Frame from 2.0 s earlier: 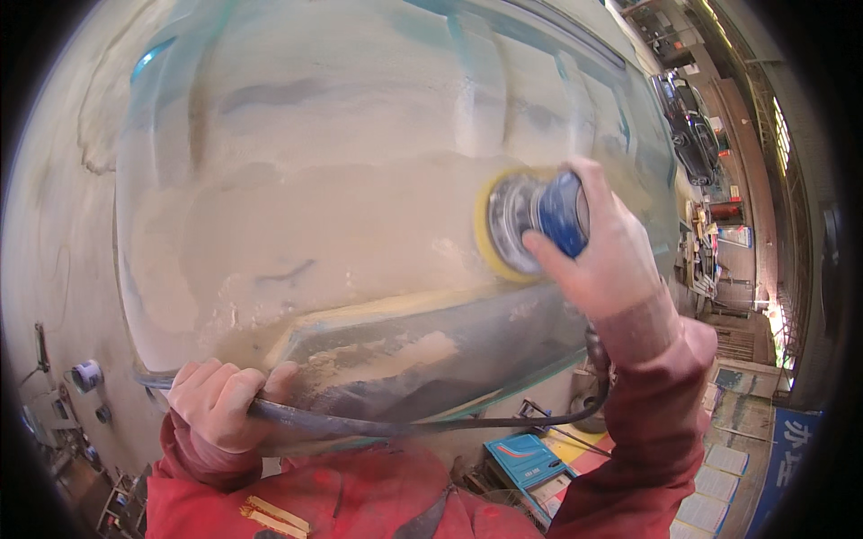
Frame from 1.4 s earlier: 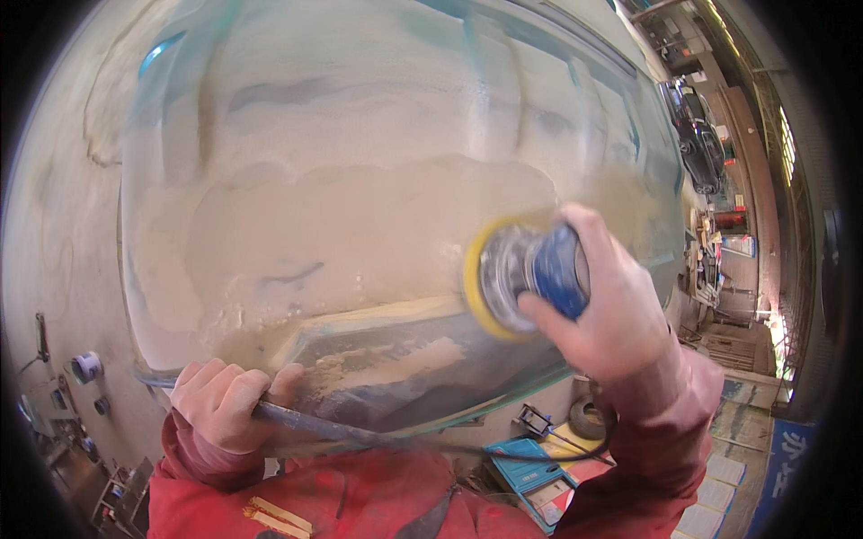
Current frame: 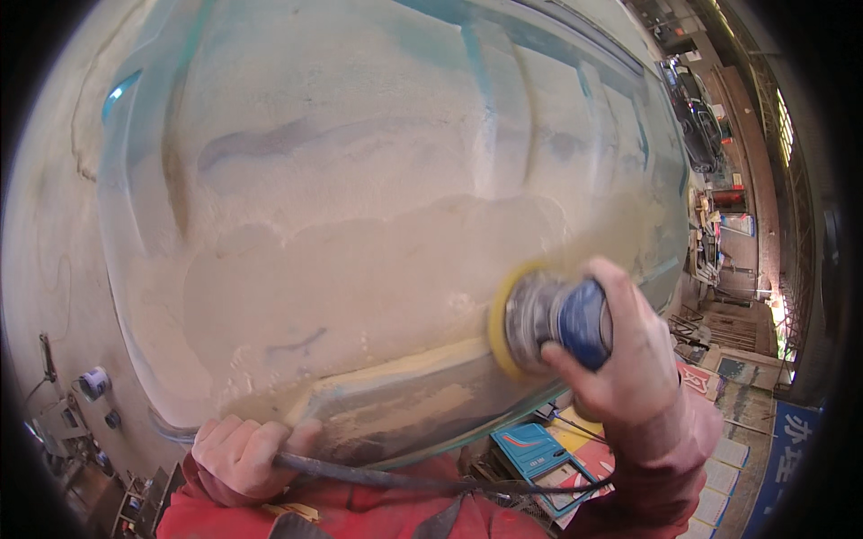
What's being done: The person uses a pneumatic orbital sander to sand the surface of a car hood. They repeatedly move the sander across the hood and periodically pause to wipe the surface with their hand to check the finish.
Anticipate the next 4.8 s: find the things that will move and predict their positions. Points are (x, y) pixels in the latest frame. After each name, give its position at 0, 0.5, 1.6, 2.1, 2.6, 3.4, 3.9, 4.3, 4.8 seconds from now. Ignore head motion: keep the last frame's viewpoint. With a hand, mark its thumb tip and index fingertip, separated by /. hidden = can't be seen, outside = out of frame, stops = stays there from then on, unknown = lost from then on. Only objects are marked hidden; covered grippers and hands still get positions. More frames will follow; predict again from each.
blue pneumatic orbital sander with yellow pad: (550, 321) (571, 262) (618, 296) (629, 264) (577, 276) (521, 267) (545, 280) (536, 281) (504, 306)
black air hose: (431, 484) (429, 458) (446, 479) (447, 464) (428, 459) (415, 472) (371, 476) (374, 487) (343, 529)
left hand: (305, 424)/(277, 438) (300, 421)/(270, 438) (293, 424)/(265, 439) (291, 421)/(266, 437) (304, 426)/(272, 440) (317, 414)/(278, 445) (325, 410)/(286, 438) (333, 418)/(316, 427) (296, 474)/(272, 479)
right hand: (553, 334)/(587, 247) (578, 296)/(616, 220) (616, 297)/(645, 244) (626, 278)/(657, 233) (581, 314)/(620, 245) (531, 317)/(577, 226) (545, 310)/(579, 230) (539, 304)/(572, 225) (502, 312)/(542, 227)

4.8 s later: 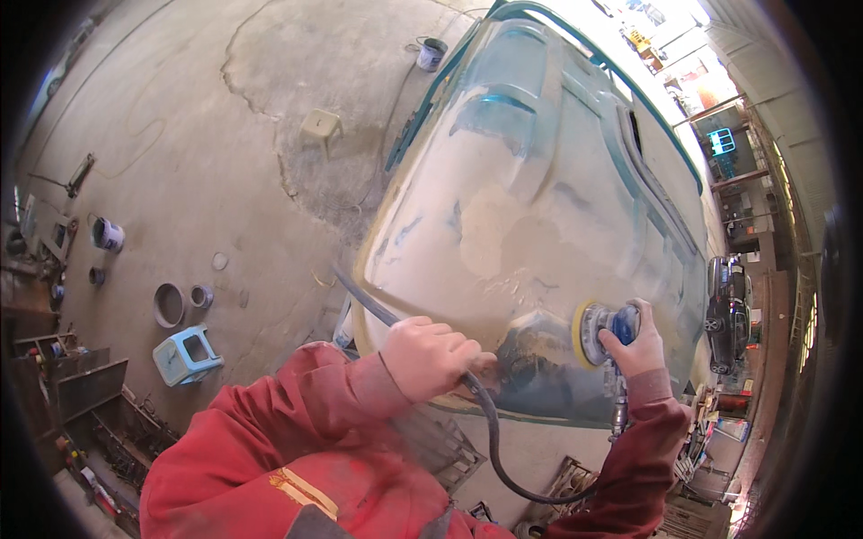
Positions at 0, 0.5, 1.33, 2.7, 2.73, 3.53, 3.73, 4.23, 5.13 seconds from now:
blue pneumatic orbital sander with yellow pad: (605, 330) (663, 357) (603, 366) (499, 469) (497, 468) (417, 406) (410, 394) (396, 365) (423, 367)
black air hose: (492, 424) (422, 467) (421, 479) (352, 400) (352, 396) hidden hidden hidden (321, 380)
left hand: (486, 365)/(460, 364) (342, 371)/(310, 372) (341, 461)/(323, 462) (412, 479)/(405, 452) (413, 479)/(410, 451) (341, 443)/(322, 433) (328, 421)/(307, 407) (307, 376)/(267, 362) (333, 365)/(295, 359)
right hand: (607, 329)/(634, 297) (662, 362)/(689, 349) (610, 386)/(622, 358) (495, 499)/(511, 466) (493, 497)/(509, 467) (432, 460)/(460, 411) (419, 447)/(451, 400) (398, 415)/(430, 373) (435, 408)/(461, 373)

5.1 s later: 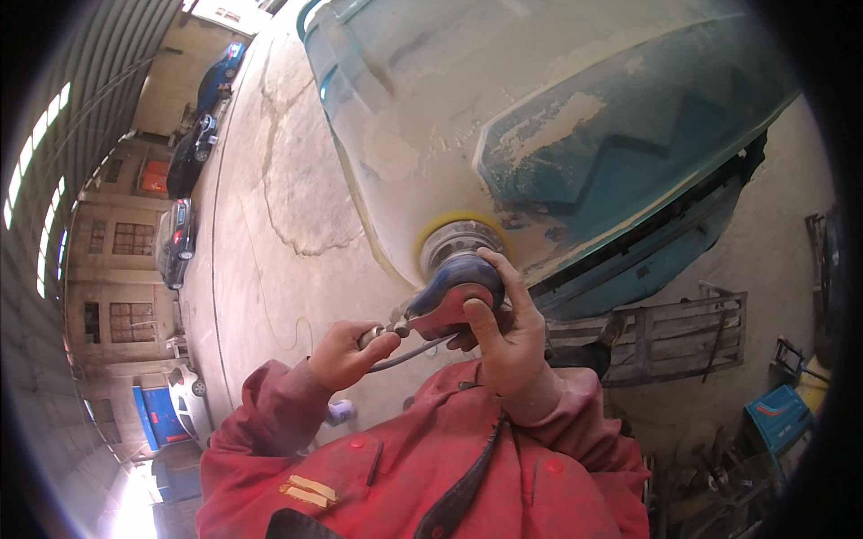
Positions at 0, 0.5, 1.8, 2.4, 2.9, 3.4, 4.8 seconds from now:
blue pneumatic orbital sander with yellow pad: (457, 278) (463, 276) (482, 262) (496, 253) (488, 252) (474, 262) (438, 291)
black air hose: (407, 356) (406, 351) (404, 326) (550, 306) (545, 307) (401, 332) (376, 358)
left hand: (396, 337)/(381, 355) (398, 336)/(381, 354) (394, 316)/(360, 323) (397, 310)/(372, 312) (392, 311)/(371, 312) (384, 326)/(371, 327) (368, 346)/(352, 357)
right hand: (466, 304)/(480, 251) (469, 306)/(487, 254) (495, 304)/(521, 253) (501, 304)/(529, 250) (501, 303)/(525, 249) (490, 312)/(509, 257) (442, 326)/(464, 271)

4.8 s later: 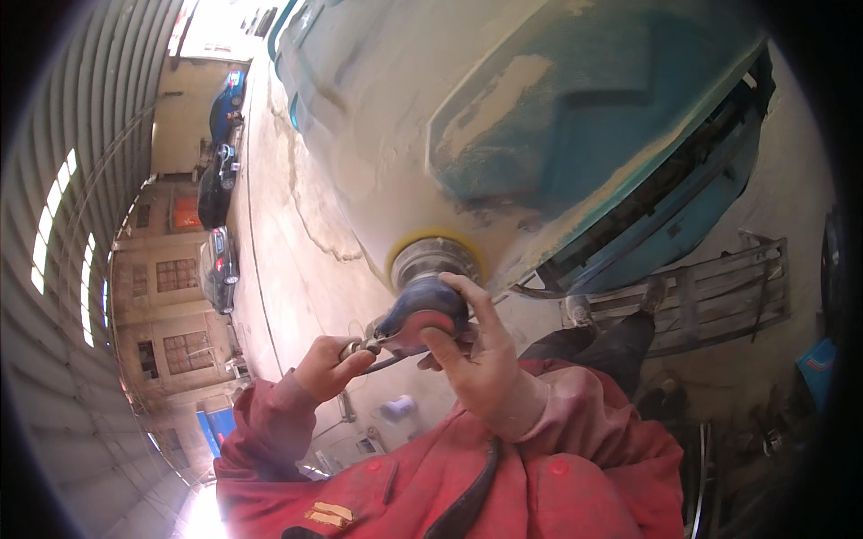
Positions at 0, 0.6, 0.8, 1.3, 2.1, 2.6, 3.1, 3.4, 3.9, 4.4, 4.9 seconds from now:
blue pneumatic orbital sander with yellow pad: (430, 291) (432, 290) (445, 280) (448, 280) (462, 262) (452, 269) (450, 272) (468, 260) (414, 304) (415, 301) (423, 300)
black air hose: (386, 362) (529, 292) (530, 293) (490, 311) (421, 338) (413, 349) (415, 355) (428, 342) (391, 372) hidden hidden
left hand: (374, 353)/(364, 364) (378, 351)/(374, 354) (386, 347)/(383, 349) (394, 348)/(388, 349) (402, 341)/(396, 345) (400, 343)/(397, 348) (402, 346)/(400, 352) (409, 340)/(407, 344) (384, 366)/(385, 366) (387, 357)/(385, 359) (393, 359)/(388, 360)
right hand: (424, 331)/(442, 270) (423, 341)/(442, 277) (433, 332)/(454, 268) (438, 327)/(457, 263) (454, 315)/(472, 252) (445, 318)/(462, 252) (449, 313)/(463, 251) (466, 305)/(489, 237) (402, 349)/(408, 295) (398, 343)/(409, 287) (410, 342)/(422, 279)

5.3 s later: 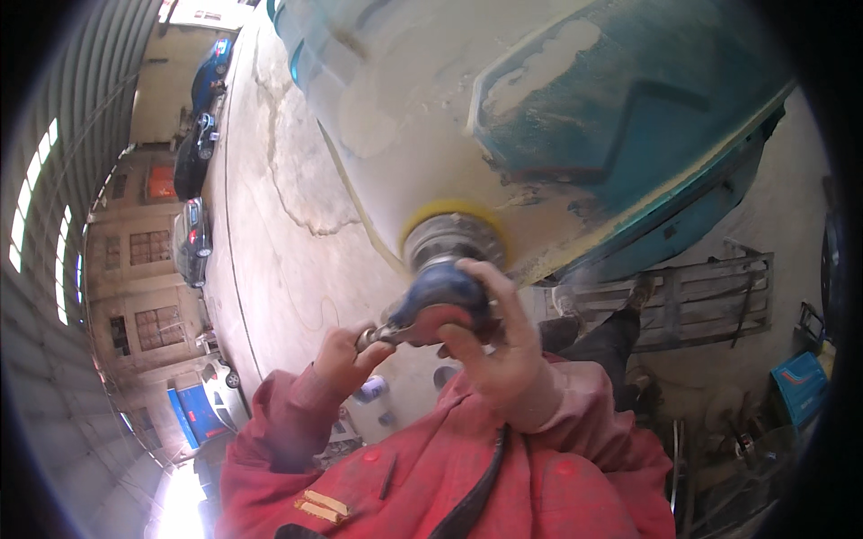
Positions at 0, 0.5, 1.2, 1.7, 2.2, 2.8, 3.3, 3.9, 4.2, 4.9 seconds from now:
blue pneumatic orbital sander with yellow pad: (448, 275) (449, 275) (462, 268) (423, 294) (374, 301) (383, 356) (453, 385) (460, 372) (453, 295) hidden
black air hose: hidden hidden hidden hidden hidden (467, 426) (518, 406) (523, 403) (493, 415) (692, 243)
left hand: (394, 344)/(384, 343) (394, 345)/(382, 343) (389, 341)/(383, 344) (374, 357)/(365, 353) (353, 360)/(361, 351) (420, 402)/(432, 422) (495, 414)/(506, 431) (517, 417)/(526, 424) (546, 386)/(545, 379) (661, 299)/(641, 275)
right hand: (445, 329)/(464, 259) (442, 329)/(462, 258) (463, 321)/(489, 248) (414, 354)/(431, 287) (356, 367)/(359, 289) (562, 293)/(529, 228) (616, 258)/(535, 248) (630, 224)/(558, 219) (570, 347)/(515, 213) unknown

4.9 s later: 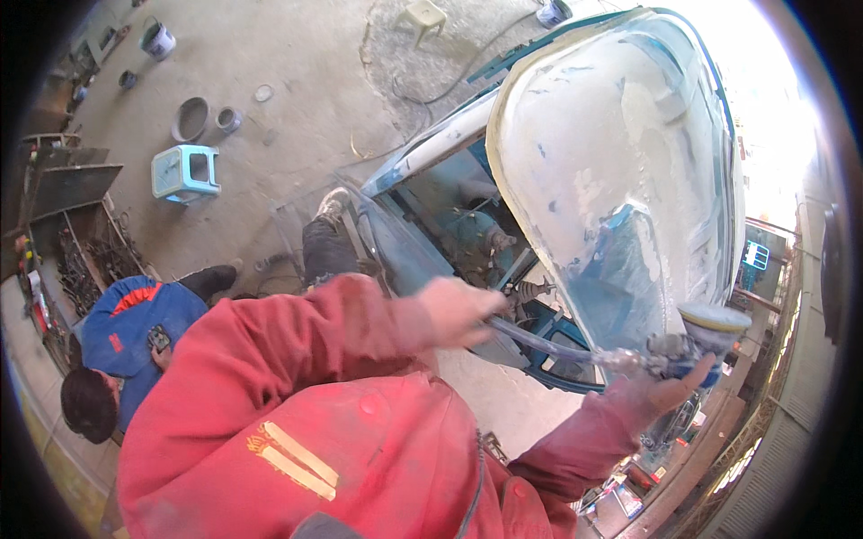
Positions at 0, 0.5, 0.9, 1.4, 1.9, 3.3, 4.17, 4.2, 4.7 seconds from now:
blue pneumatic orbital sander with yellow pad: (701, 344) (705, 351) (623, 276) (610, 262) (587, 222) (601, 276) (580, 199) (577, 193) (582, 217)
black air hose: (539, 344) (452, 344) (476, 342) (469, 333) (473, 322) (478, 330) (481, 314) (481, 313) (484, 324)
left hand: (484, 333)/(494, 310) (362, 245)/(341, 248) (400, 282)/(383, 281) (401, 284)/(377, 286) (398, 280)/(374, 284) (398, 281)/(381, 281) (394, 271)/(375, 274) (392, 267)/(371, 271) (391, 282)/(378, 277)
right hand: (687, 345)/(707, 350) (705, 356)/(726, 352) (615, 299)/(667, 268) (599, 284)/(642, 251) (580, 250)/(614, 198) (592, 298)/(619, 259) (579, 240)/(605, 182) (576, 232)/(602, 170) (580, 250)/(593, 190)

